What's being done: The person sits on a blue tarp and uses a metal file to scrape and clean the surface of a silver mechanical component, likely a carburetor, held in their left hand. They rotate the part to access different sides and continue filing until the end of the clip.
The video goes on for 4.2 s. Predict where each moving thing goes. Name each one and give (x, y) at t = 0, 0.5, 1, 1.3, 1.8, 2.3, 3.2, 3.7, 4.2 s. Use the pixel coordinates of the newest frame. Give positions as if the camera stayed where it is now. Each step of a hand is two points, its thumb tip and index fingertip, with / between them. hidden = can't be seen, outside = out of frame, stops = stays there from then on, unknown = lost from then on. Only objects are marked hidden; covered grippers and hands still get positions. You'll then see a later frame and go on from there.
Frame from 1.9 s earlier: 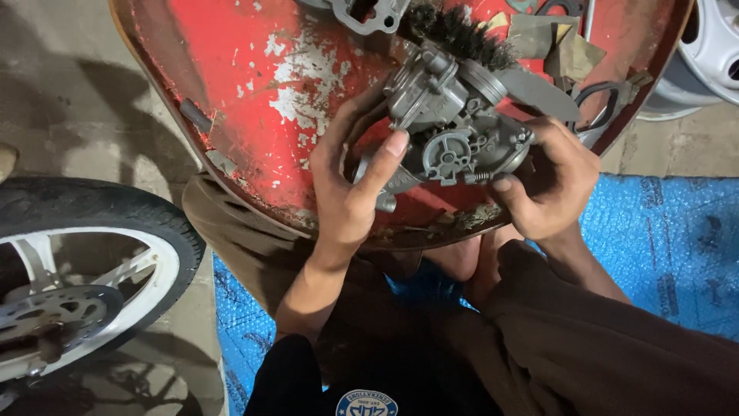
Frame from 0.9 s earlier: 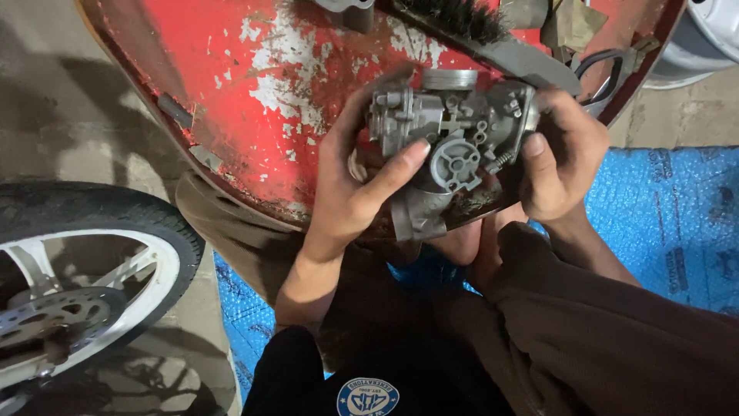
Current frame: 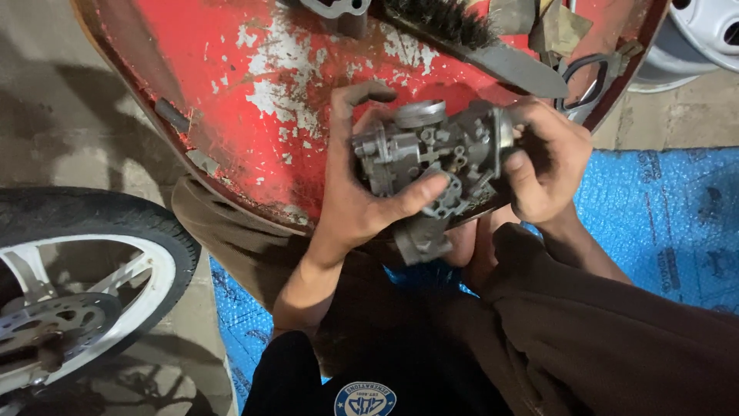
silver carburetor: (430, 162) (441, 171) (428, 168) (430, 175) (432, 185) (426, 185) (425, 182) (418, 180) (412, 172)
left hand: (436, 186)/(390, 91) (416, 195)/(413, 101) (420, 156)/(413, 104) (411, 166)/(403, 102) (404, 187)/(407, 121) (397, 175)/(408, 115) (415, 165)/(421, 110) (402, 156)/(420, 119) (388, 139)/(411, 119)
right hand: (507, 156)/(497, 131) (515, 157)/(498, 137) (498, 162)/(495, 141) (498, 174)/(490, 143) (499, 179)/(484, 145) (495, 183)/(485, 145) (495, 183)/(485, 143) (489, 180)/(483, 139) (482, 166)/(478, 138)

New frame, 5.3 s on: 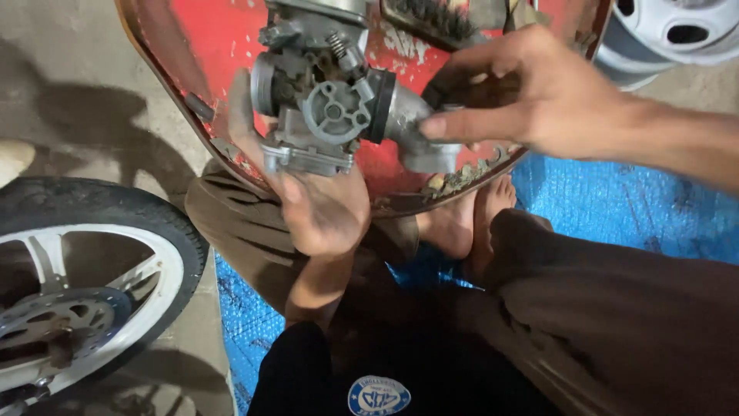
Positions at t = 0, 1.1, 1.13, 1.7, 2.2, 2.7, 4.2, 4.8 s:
silver carburetor: (333, 98) (319, 91) (318, 87) (366, 105) (377, 107) (382, 105) (362, 97) (360, 94)
small dark abrasive file strip: hidden (471, 127) (478, 119) (450, 107) (460, 109) (446, 106) (450, 98) (469, 115)
left hand: (297, 180)/(242, 73) (352, 147)/(356, 88) (353, 144)/(358, 84) (398, 184)/(392, 162) (401, 185)/(399, 165) (403, 186)/(397, 159) (389, 171)/(372, 124) (382, 169)/(381, 158)
right hand: (434, 138)/(438, 124) (469, 110)/(462, 88) (477, 101)/(466, 77) (487, 116)/(481, 103) (473, 124)/(478, 118) (465, 122)/(460, 126) (478, 105)/(501, 79) (486, 112)/(516, 101)

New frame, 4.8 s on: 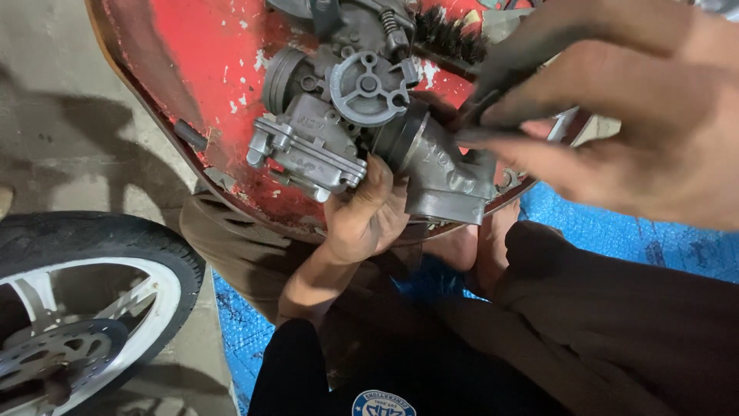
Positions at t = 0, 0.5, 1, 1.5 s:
silver carburetor: (358, 106) (365, 111) (386, 116) (387, 132)
small dark abrasive file strip: (476, 135) (488, 130) (499, 125) (461, 141)
left hand: (383, 184)/(381, 173) (384, 183)/(385, 188) (403, 182)/(396, 169) (408, 188)/(399, 165)
right hand: (493, 131)/(527, 122) (534, 97)/(545, 91) (503, 117)/(527, 112) (474, 152)/(485, 140)

